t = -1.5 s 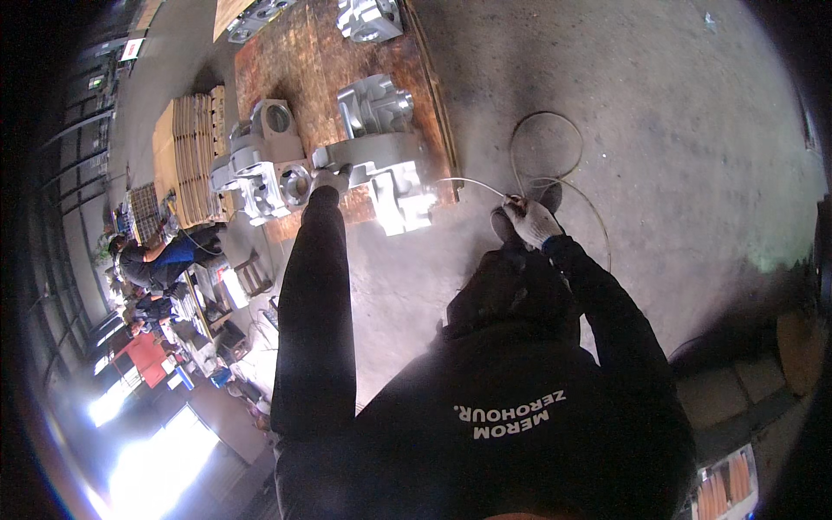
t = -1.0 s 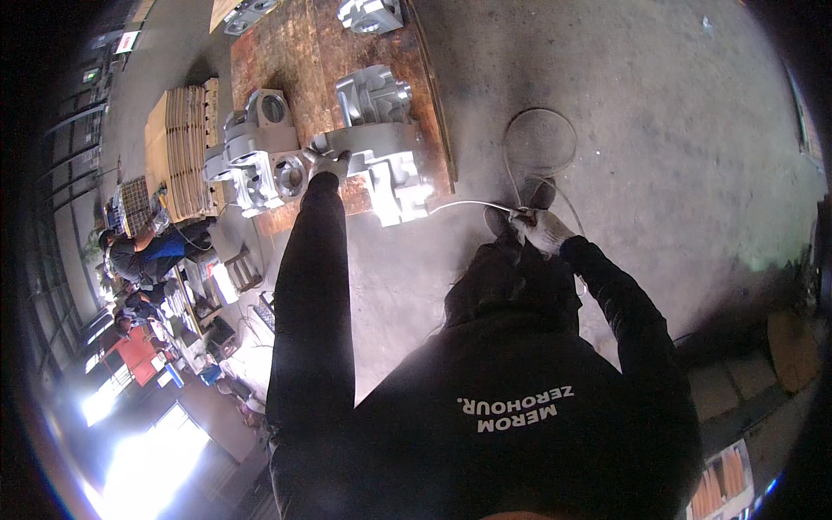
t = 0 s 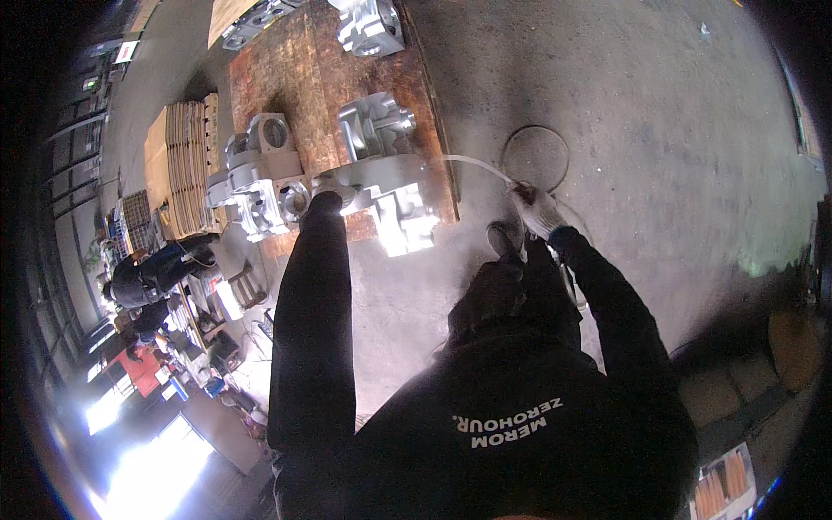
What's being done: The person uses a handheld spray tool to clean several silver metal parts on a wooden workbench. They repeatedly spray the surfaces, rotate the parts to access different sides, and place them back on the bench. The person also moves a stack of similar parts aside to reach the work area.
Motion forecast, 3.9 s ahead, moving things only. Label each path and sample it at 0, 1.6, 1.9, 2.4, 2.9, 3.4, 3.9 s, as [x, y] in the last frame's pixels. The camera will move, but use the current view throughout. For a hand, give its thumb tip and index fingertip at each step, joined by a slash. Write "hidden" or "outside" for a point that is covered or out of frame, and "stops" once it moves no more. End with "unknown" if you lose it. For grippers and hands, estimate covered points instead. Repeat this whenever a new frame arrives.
silver metal housing casting: [385, 174] [379, 190] [385, 181] [385, 182] [384, 176] [385, 176] [391, 178]
air spray gun with long curved nozzle: [519, 188] [501, 158] [503, 133] [480, 126] [505, 123] [528, 126] [524, 150]
left hand: [355, 195]/[319, 179] [359, 204]/[313, 189] [362, 203]/[318, 190] [360, 205]/[320, 191] [353, 203]/[317, 213] [346, 219]/[366, 202] [358, 207]/[360, 204]
right hand: [507, 203]/[507, 198] [497, 161]/[506, 177] [491, 138]/[494, 138] [467, 134]/[472, 132] [496, 126]/[502, 129] [518, 118]/[526, 124] [536, 154]/[543, 160]

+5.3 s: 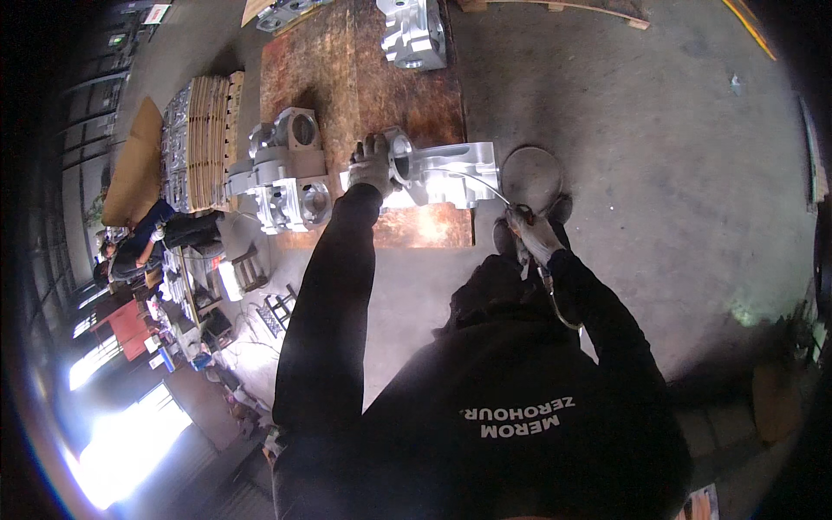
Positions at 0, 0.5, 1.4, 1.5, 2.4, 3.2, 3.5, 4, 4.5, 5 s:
air spray gun with long curved nozzle: [517, 212] [510, 224] [516, 223] [520, 230] [522, 221] [511, 211] [511, 207] [519, 200] [505, 177] [499, 168]
right hand: [510, 213]/[507, 221] [505, 226]/[509, 242] [509, 223]/[510, 238] [512, 230]/[512, 245] [516, 226]/[514, 241] [502, 215]/[506, 231] [500, 212]/[500, 223] [509, 199]/[513, 216] [495, 176]/[500, 198] [496, 172]/[504, 191]

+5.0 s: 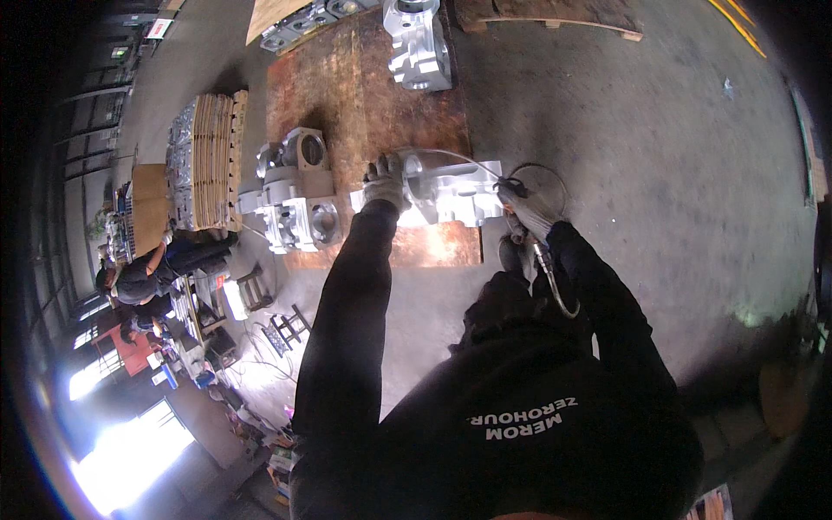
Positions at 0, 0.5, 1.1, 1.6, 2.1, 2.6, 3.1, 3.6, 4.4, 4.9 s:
air spray gun with long curved nozzle: [508, 186] [522, 210] [515, 212] [525, 205] [545, 205] [542, 202] [568, 222] [597, 218] [593, 225] [569, 218]
left hand: [409, 201]/[393, 152] [411, 205]/[392, 154] [411, 207]/[390, 155] [413, 202]/[395, 150] [414, 188]/[404, 141] [413, 175]/[405, 143] [419, 203]/[389, 149] [415, 196]/[382, 156] [396, 202]/[382, 156] [397, 205]/[375, 164]
right hand: [506, 190]/[513, 209] [513, 211]/[517, 229] [505, 210]/[511, 231] [512, 210]/[516, 217] [539, 219]/[553, 207] [530, 219]/[531, 209] [566, 230]/[565, 222] [590, 223]/[592, 239] [584, 223]/[589, 242] [565, 219]/[569, 237]

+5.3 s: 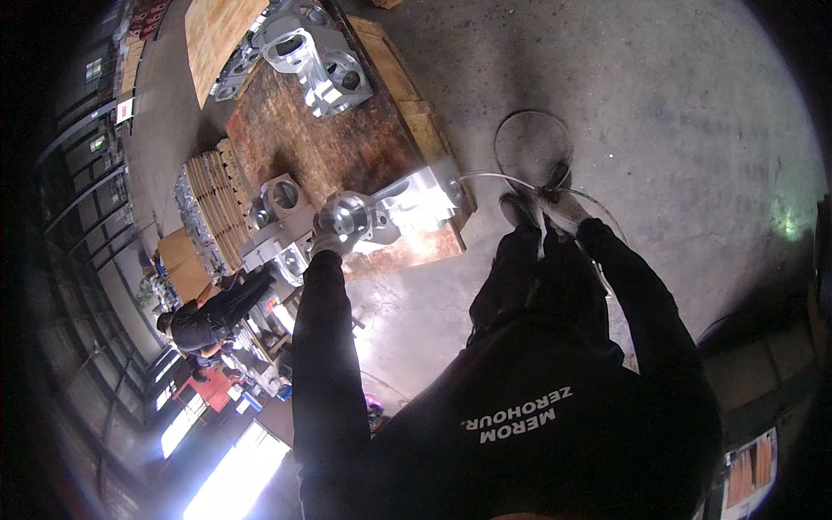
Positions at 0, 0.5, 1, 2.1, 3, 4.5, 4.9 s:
silver metal housing casting: [395, 208] [393, 214] [394, 208] [387, 197] [372, 219] [378, 236] [378, 236]
air spray gun with long curved nozzle: [545, 194] [534, 193] [571, 195] [352, 169] [329, 179] [387, 261] [399, 271]
left hand: [363, 235]/[327, 206] [365, 233]/[332, 204] [325, 210]/[312, 217] [340, 205]/[345, 210] [436, 240]/[438, 237] [486, 345]/[479, 341] [508, 347]/[506, 344]
right hand: [534, 202]/[541, 208] [526, 203]/[529, 203] [555, 214]/[553, 210] [355, 180]/[355, 156] [336, 189]/[332, 172] [390, 272]/[389, 258] [404, 280]/[396, 260]

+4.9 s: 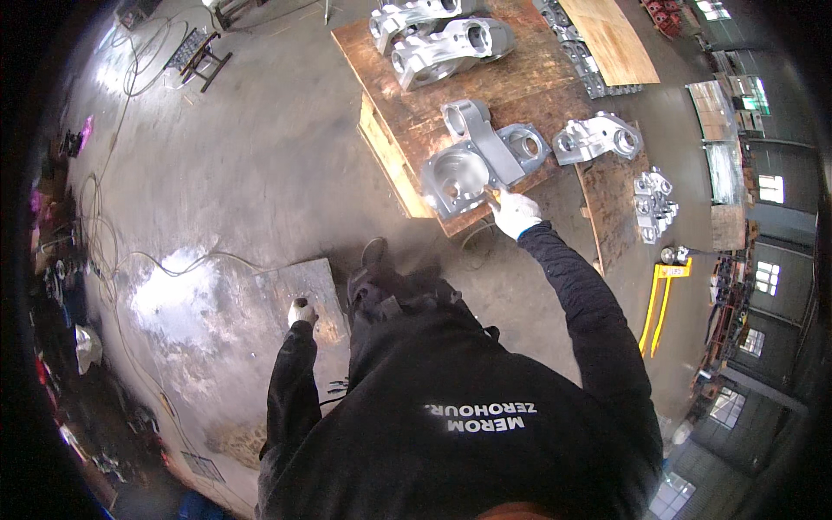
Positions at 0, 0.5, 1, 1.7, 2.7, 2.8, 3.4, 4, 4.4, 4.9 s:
air spray gun with long curved nozzle: [494, 196] [517, 282] [483, 299] [450, 288] [439, 287] [441, 285] [449, 288] [446, 274] [467, 281] [464, 269]
left hand: [308, 304]/[307, 299] [325, 251]/[324, 246] [359, 230]/[361, 222] [358, 201]/[365, 187] [339, 188]/[344, 177] [338, 186]/[344, 175] [342, 193]/[347, 183] [354, 185]/[358, 174] [352, 188]/[354, 177] [333, 192]/[335, 182]
right hand: [493, 205]/[502, 193] [526, 286]/[528, 281] [489, 296]/[483, 294] [451, 291]/[441, 288] [436, 279]/[430, 276] [439, 281]/[433, 278] [448, 283]/[434, 289] [442, 270]/[435, 273] [466, 274]/[459, 278] [461, 263]/[450, 272]

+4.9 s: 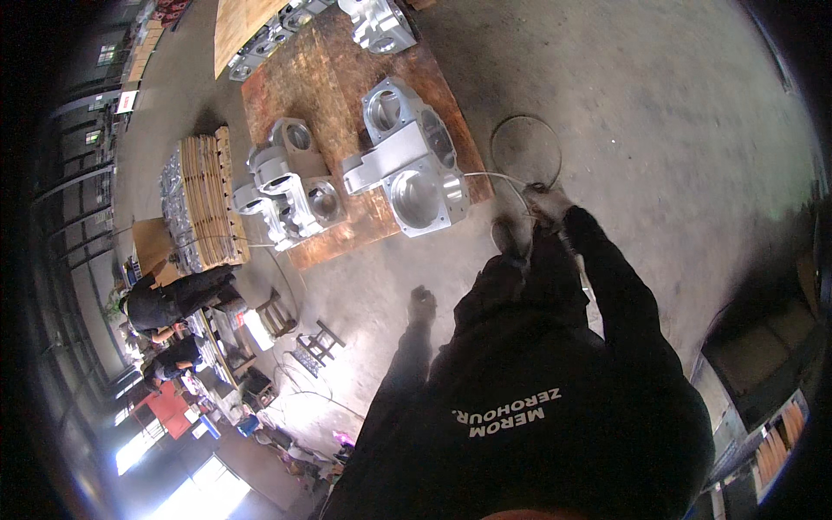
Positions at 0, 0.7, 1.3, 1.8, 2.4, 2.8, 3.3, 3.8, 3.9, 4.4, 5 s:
air spray gun with long curved nozzle: [534, 188] [532, 181] [533, 169] [522, 162] [516, 136] [520, 126] [520, 123] [513, 122] [510, 120] [528, 125] [517, 125]
left hand: [431, 290]/[425, 283] [434, 285]/[427, 277] [445, 284]/[434, 272] [438, 291]/[427, 281] [421, 267]/[413, 259] [432, 268]/[424, 262] [437, 259]/[427, 251] [438, 261]/[428, 253] [439, 259]/[429, 251] [435, 249]/[426, 243] [435, 259]/[428, 254]
right hand: [526, 193]/[533, 206] [523, 191]/[529, 198] [525, 168]/[528, 176] [515, 168]/[519, 172] [509, 138]/[518, 153] [511, 132]/[516, 139] [513, 127]/[518, 139] [505, 124]/[510, 138] [501, 127]/[507, 138] [518, 130]/[516, 130] [506, 129]/[512, 141]

